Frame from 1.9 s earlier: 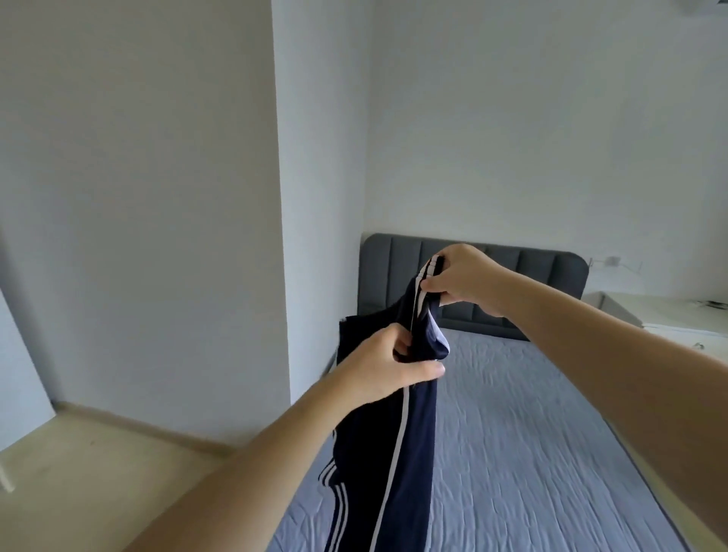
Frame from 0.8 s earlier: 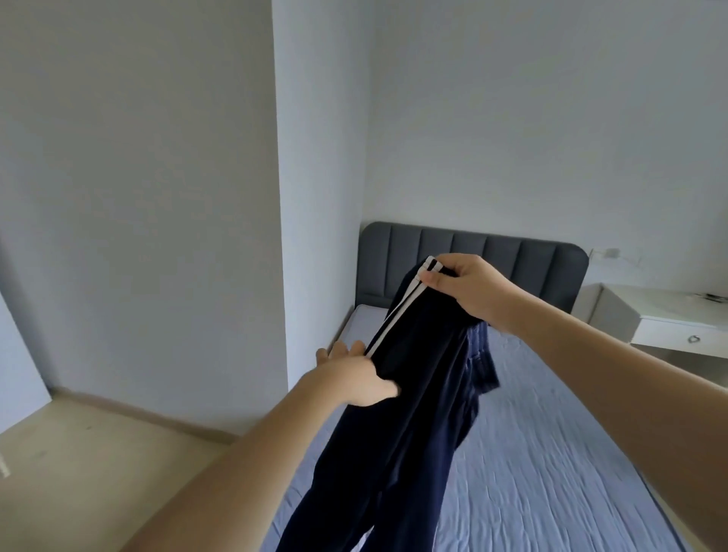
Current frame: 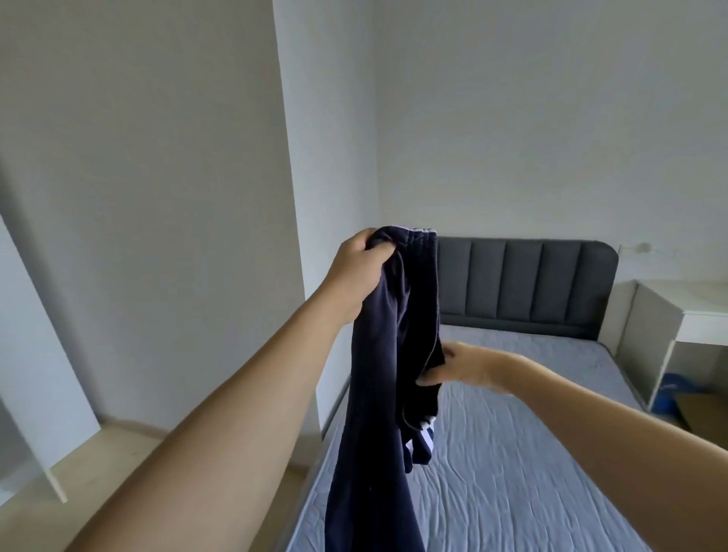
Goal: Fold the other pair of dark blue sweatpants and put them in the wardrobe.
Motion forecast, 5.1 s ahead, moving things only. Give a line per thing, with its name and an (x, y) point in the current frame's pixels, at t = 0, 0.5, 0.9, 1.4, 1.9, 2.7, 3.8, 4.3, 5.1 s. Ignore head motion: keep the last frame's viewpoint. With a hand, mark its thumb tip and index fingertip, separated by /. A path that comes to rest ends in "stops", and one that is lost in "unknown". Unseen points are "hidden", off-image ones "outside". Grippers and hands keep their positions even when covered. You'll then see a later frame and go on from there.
dark blue sweatpants with white stripes: (381, 410) (348, 413) (332, 405) (368, 368) (387, 350) (404, 316) (411, 329) (393, 342) (337, 343)
left hand: (392, 246)/(404, 236) (289, 230)/(297, 241) (228, 215)/(235, 239) (269, 217)/(321, 186) (342, 185)/(305, 190) (369, 149)/(365, 107) (406, 148)/(390, 160) (377, 169)/(361, 190) (305, 368)/(316, 363)
right hand: (418, 388)/(404, 359) (446, 324)/(430, 322) (384, 365)/(366, 279) (442, 237)/(429, 266) (433, 198)/(418, 211) (399, 146)/(410, 167) (414, 208)/(428, 159) (406, 206)/(415, 210) (379, 178)/(353, 184)

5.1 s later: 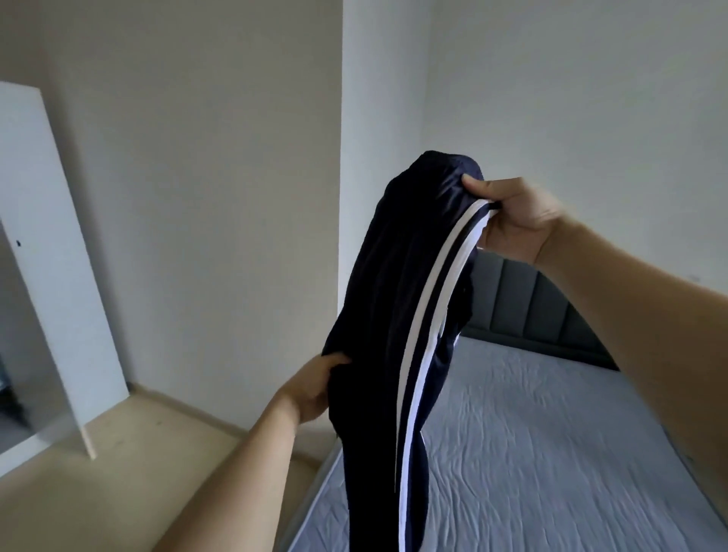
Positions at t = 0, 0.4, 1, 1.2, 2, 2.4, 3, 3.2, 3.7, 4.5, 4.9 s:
dark blue sweatpants with white stripes: (396, 341) (385, 428) outside outside outside outside outside outside outside outside outside
left hand: (356, 362)/(364, 359) (333, 373)/(341, 382) outside outside outside outside outside outside outside outside outside
right hand: (461, 190)/(437, 193) (505, 352)/(502, 353) outside outside outside outside outside outside outside outside outside

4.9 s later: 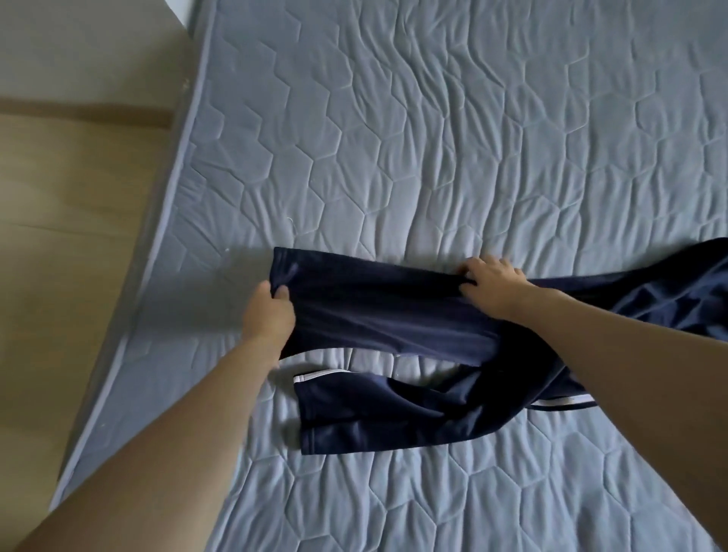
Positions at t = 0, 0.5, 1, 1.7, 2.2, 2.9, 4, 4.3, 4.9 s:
dark blue sweatpants with white stripes: (535, 347) (552, 343) (590, 329) (575, 315) (547, 331) (564, 302) (466, 356) (544, 365) (685, 328)
left hand: (280, 288)/(279, 293) (461, 284)/(451, 278) (449, 321)/(431, 295) (397, 433)/(387, 392) (337, 317)/(336, 315) (311, 261)/(308, 231) (141, 346)/(130, 367) (292, 338)/(290, 354) outside
right hand: (465, 284)/(460, 264) (547, 272)/(538, 268) (595, 257)/(593, 229) (504, 370)/(496, 364) (546, 293)/(535, 269) (483, 273)/(484, 226) (299, 412)/(288, 425) (405, 437)/(398, 432) outside

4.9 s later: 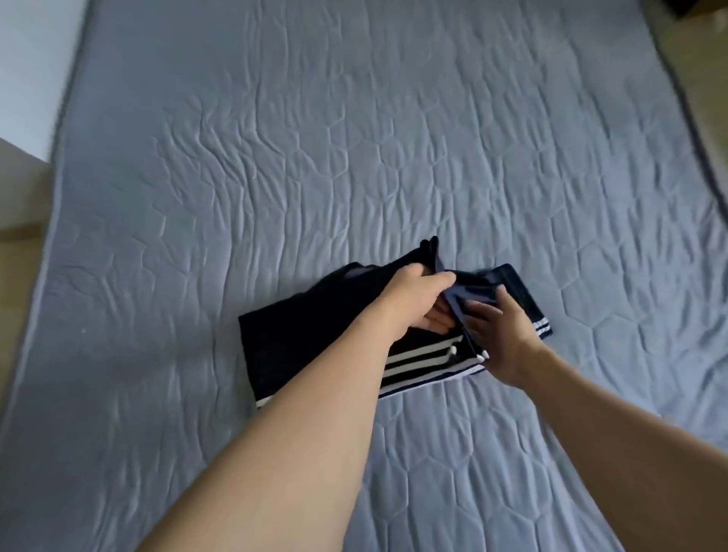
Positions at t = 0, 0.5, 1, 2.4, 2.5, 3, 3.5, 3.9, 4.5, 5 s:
dark blue sweatpants with white stripes: (353, 319) (405, 322) (410, 324) (285, 359) (308, 361) (341, 368) (343, 364) (342, 372) (345, 361) (254, 386)
left hand: (450, 278)/(446, 286) (363, 274)/(352, 285) (375, 266)/(367, 257) (175, 337)/(166, 341) (255, 327)/(245, 335) (309, 329)/(271, 318) (330, 291)/(320, 308) (374, 317)/(368, 310) (297, 304)/(285, 309) (184, 372)/(159, 287)
right hand: (492, 287)/(457, 305) (500, 297)/(499, 302) (492, 280)/(511, 289) (382, 327)/(397, 344) (385, 333)/(391, 351) (370, 342)/(380, 344) (375, 308)/(386, 291) (367, 402)/(391, 357) (393, 361)/(387, 354) (269, 326)/(252, 330)

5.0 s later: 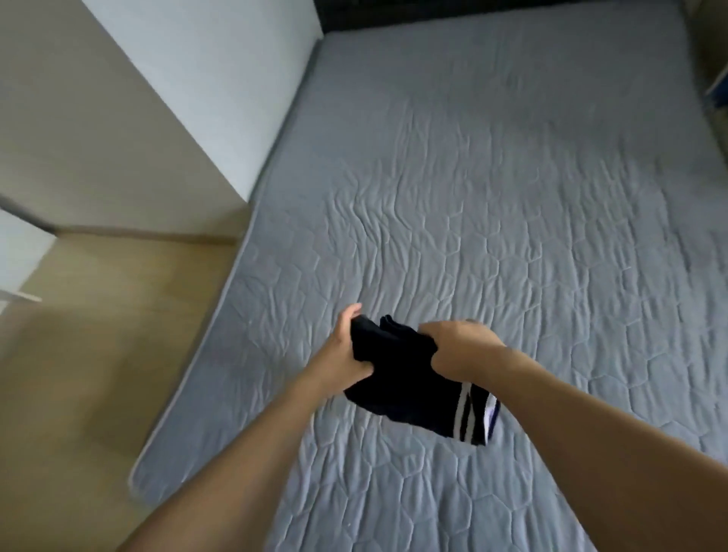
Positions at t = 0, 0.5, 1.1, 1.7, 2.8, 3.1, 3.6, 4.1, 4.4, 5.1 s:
dark blue sweatpants with white stripes: (415, 381) (95, 527) hidden hidden outside outside outside outside outside outside
left hand: (369, 363)/(361, 310) outside unknown
right hand: (439, 347)/(424, 347) outside unknown

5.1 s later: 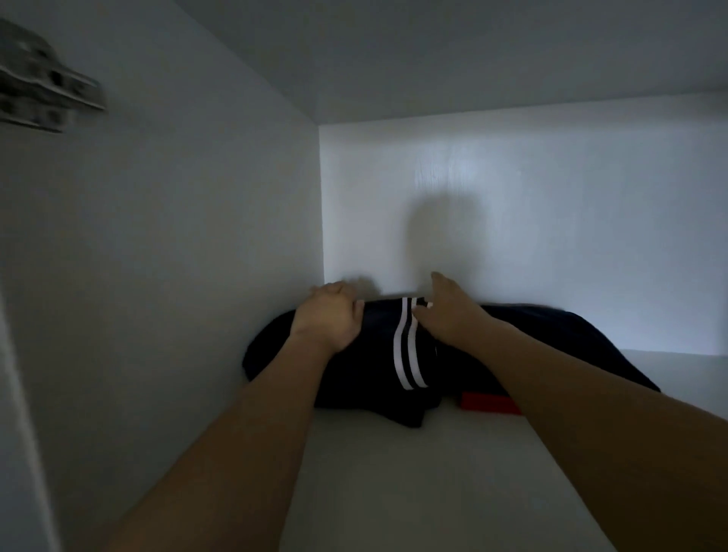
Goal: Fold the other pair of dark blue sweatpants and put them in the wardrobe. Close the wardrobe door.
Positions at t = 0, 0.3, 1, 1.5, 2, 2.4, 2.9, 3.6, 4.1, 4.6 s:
dark blue sweatpants with white stripes: (381, 359) (387, 409) hidden hidden hidden hidden hidden hidden hidden hidden
white wardrobe door (left-hinged): (17, 478) (17, 478) (17, 478) outside outside (238, 547) (279, 490) hidden hidden hidden
left hand: (358, 298)/(349, 288) (324, 352)/(309, 304) unknown
right hand: (417, 305)/(427, 285) (437, 375)/(448, 301) unknown

